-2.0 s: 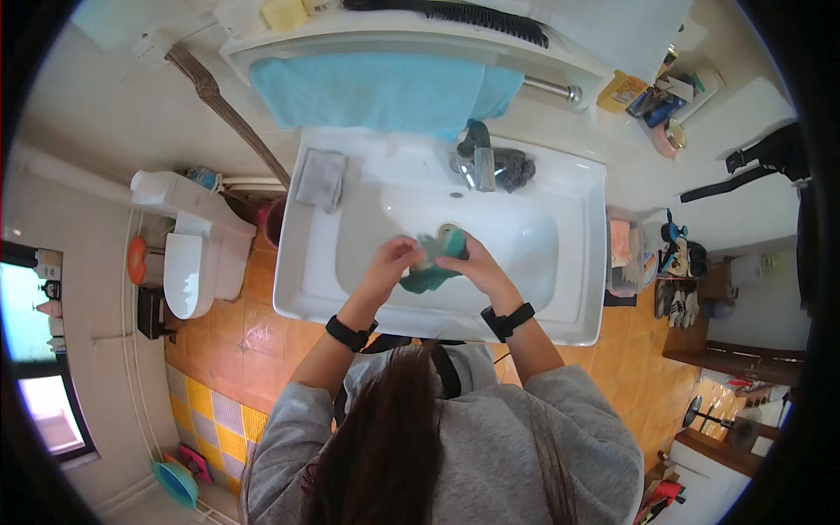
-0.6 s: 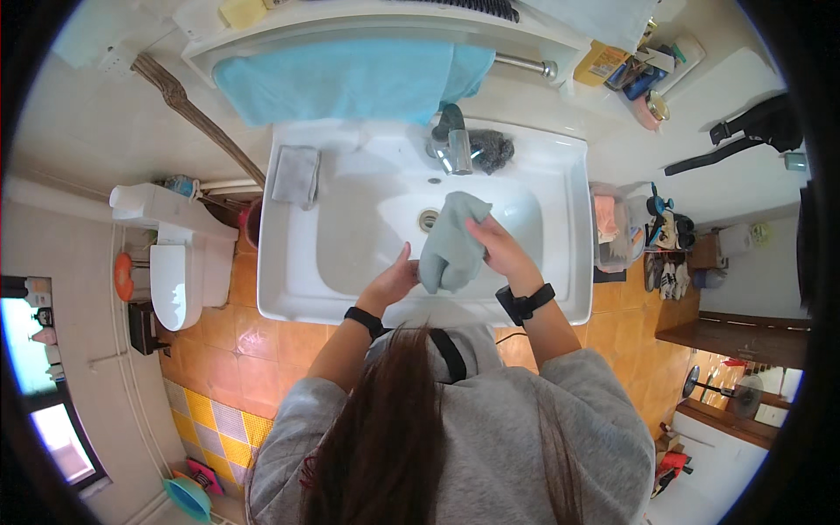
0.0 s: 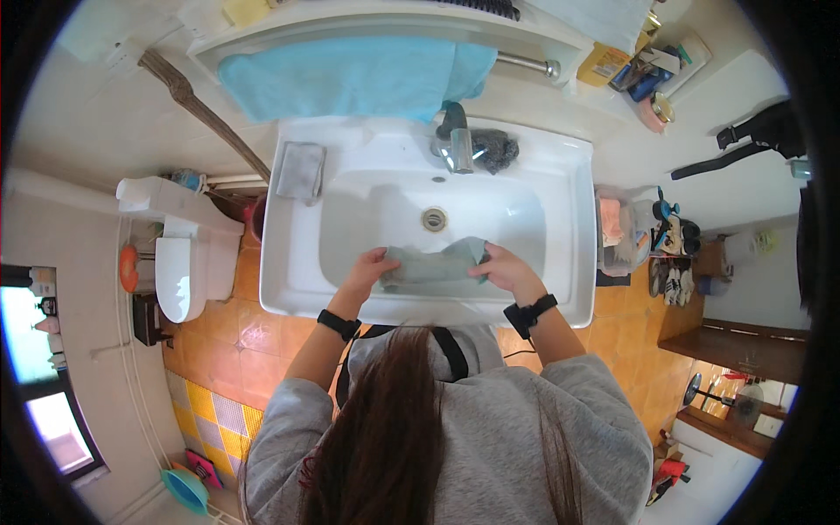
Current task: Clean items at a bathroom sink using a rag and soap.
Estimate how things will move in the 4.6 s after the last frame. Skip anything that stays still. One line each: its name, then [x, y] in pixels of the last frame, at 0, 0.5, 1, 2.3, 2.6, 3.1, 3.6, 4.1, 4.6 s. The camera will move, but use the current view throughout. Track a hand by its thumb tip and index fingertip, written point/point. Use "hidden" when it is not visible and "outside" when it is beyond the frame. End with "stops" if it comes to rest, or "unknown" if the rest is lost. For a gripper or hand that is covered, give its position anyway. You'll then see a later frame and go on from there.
green and gray rag: [434, 269] [420, 248] [424, 230] [427, 213] [435, 211] [424, 260] [425, 268] [423, 264] [424, 279]
left hand: [395, 262]/[399, 252] [362, 244]/[364, 253] [346, 219]/[350, 216] [375, 206]/[381, 199] [383, 216]/[386, 212] [379, 278]/[375, 277] [386, 285]/[380, 288] [390, 270]/[384, 282] [384, 293]/[382, 298]
right hand: [471, 270]/[469, 243] [486, 240]/[482, 233] [489, 220]/[481, 210] [494, 209]/[496, 200] [491, 222]/[491, 215] [462, 283]/[459, 278] [459, 309]/[464, 306] [452, 288]/[453, 280] [460, 297]/[457, 291]

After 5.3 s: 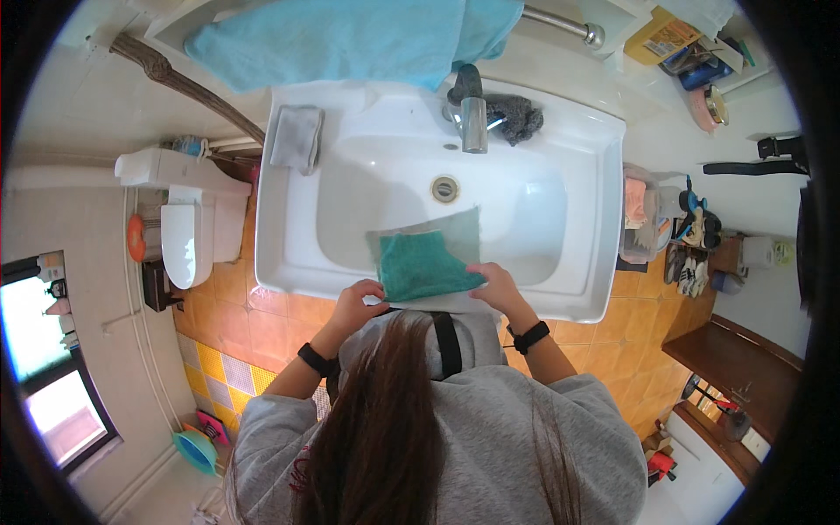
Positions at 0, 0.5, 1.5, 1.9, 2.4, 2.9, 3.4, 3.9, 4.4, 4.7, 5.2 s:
green and gray rag: [427, 262] [445, 204] [442, 209] [443, 213] [494, 213] [464, 211] [433, 132] [353, 159] [363, 179] [412, 254] [382, 227]
left hand: [388, 304]/[380, 298] [394, 197]/[392, 188] [396, 200]/[386, 194] [406, 221]/[393, 219] [487, 232]/[475, 221] [465, 209]/[463, 216] [364, 211]/[370, 216] [357, 248]/[362, 253] [342, 261]/[348, 266] [341, 267]/[346, 272] [349, 253]/[350, 245]
right hand: [472, 290]/[470, 273] [512, 210]/[510, 203] [490, 204]/[493, 195] [492, 218]/[505, 216] [511, 219]/[518, 217] [461, 239]/[469, 206] [416, 144]/[436, 116] [353, 177]/[352, 161] [368, 210]/[355, 185] [416, 245]/[404, 233] [393, 243]/[375, 226]

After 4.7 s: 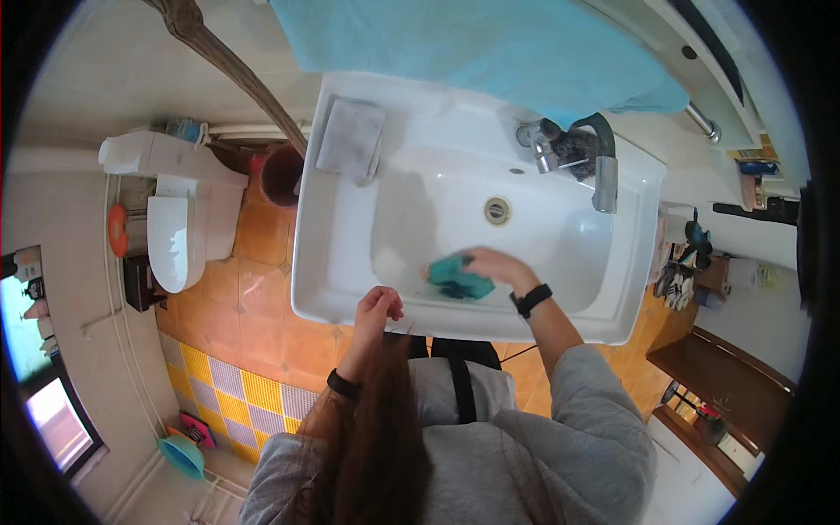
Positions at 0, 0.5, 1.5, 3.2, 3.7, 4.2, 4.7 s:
green and gray rag: [459, 276] [422, 242] [367, 275] [523, 275] [454, 192] [523, 227] [577, 219]
left hand: [391, 291]/[395, 297] [405, 278]/[404, 268] [363, 303]/[370, 280] [507, 281]/[517, 270] [456, 211]/[463, 201] [505, 261]/[507, 247] [574, 249]/[576, 240]
right hand: [466, 268]/[450, 253] [433, 260]/[413, 241] [393, 306]/[373, 291] [520, 290]/[514, 274] [464, 218]/[461, 197] [519, 252]/[514, 241] [582, 242]/[580, 230]

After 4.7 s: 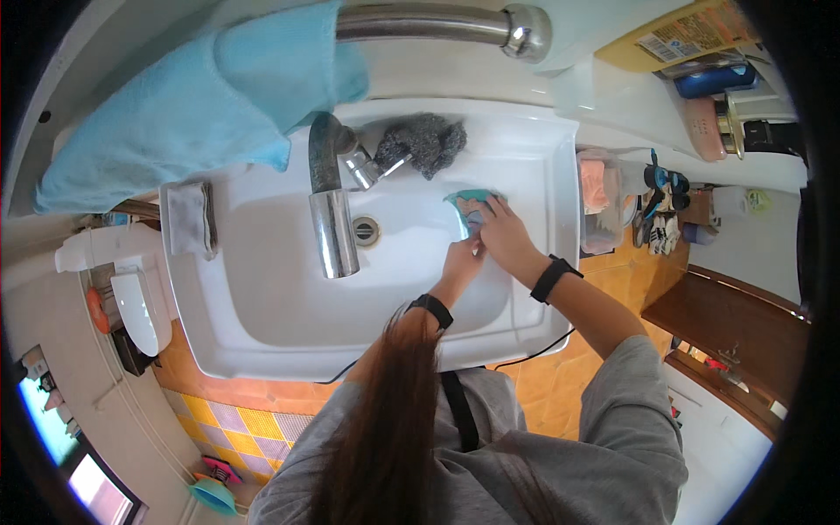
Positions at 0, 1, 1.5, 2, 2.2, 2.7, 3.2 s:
green and gray rag: [474, 210] [533, 251] [506, 315] [521, 318] [460, 327] [361, 323] [259, 318]
left hand: [480, 246]/[481, 234] [516, 285]/[532, 265] [486, 348]/[500, 334] [503, 347]/[517, 332] [449, 357]/[460, 341] [367, 349]/[357, 333] [268, 338]/[265, 331]
right hand: [483, 237]/[480, 223] [542, 285]/[543, 262] [507, 354]/[502, 330] [528, 351]/[521, 326] [475, 356]/[464, 328] [381, 345]/[363, 312] [286, 322]/[264, 308]

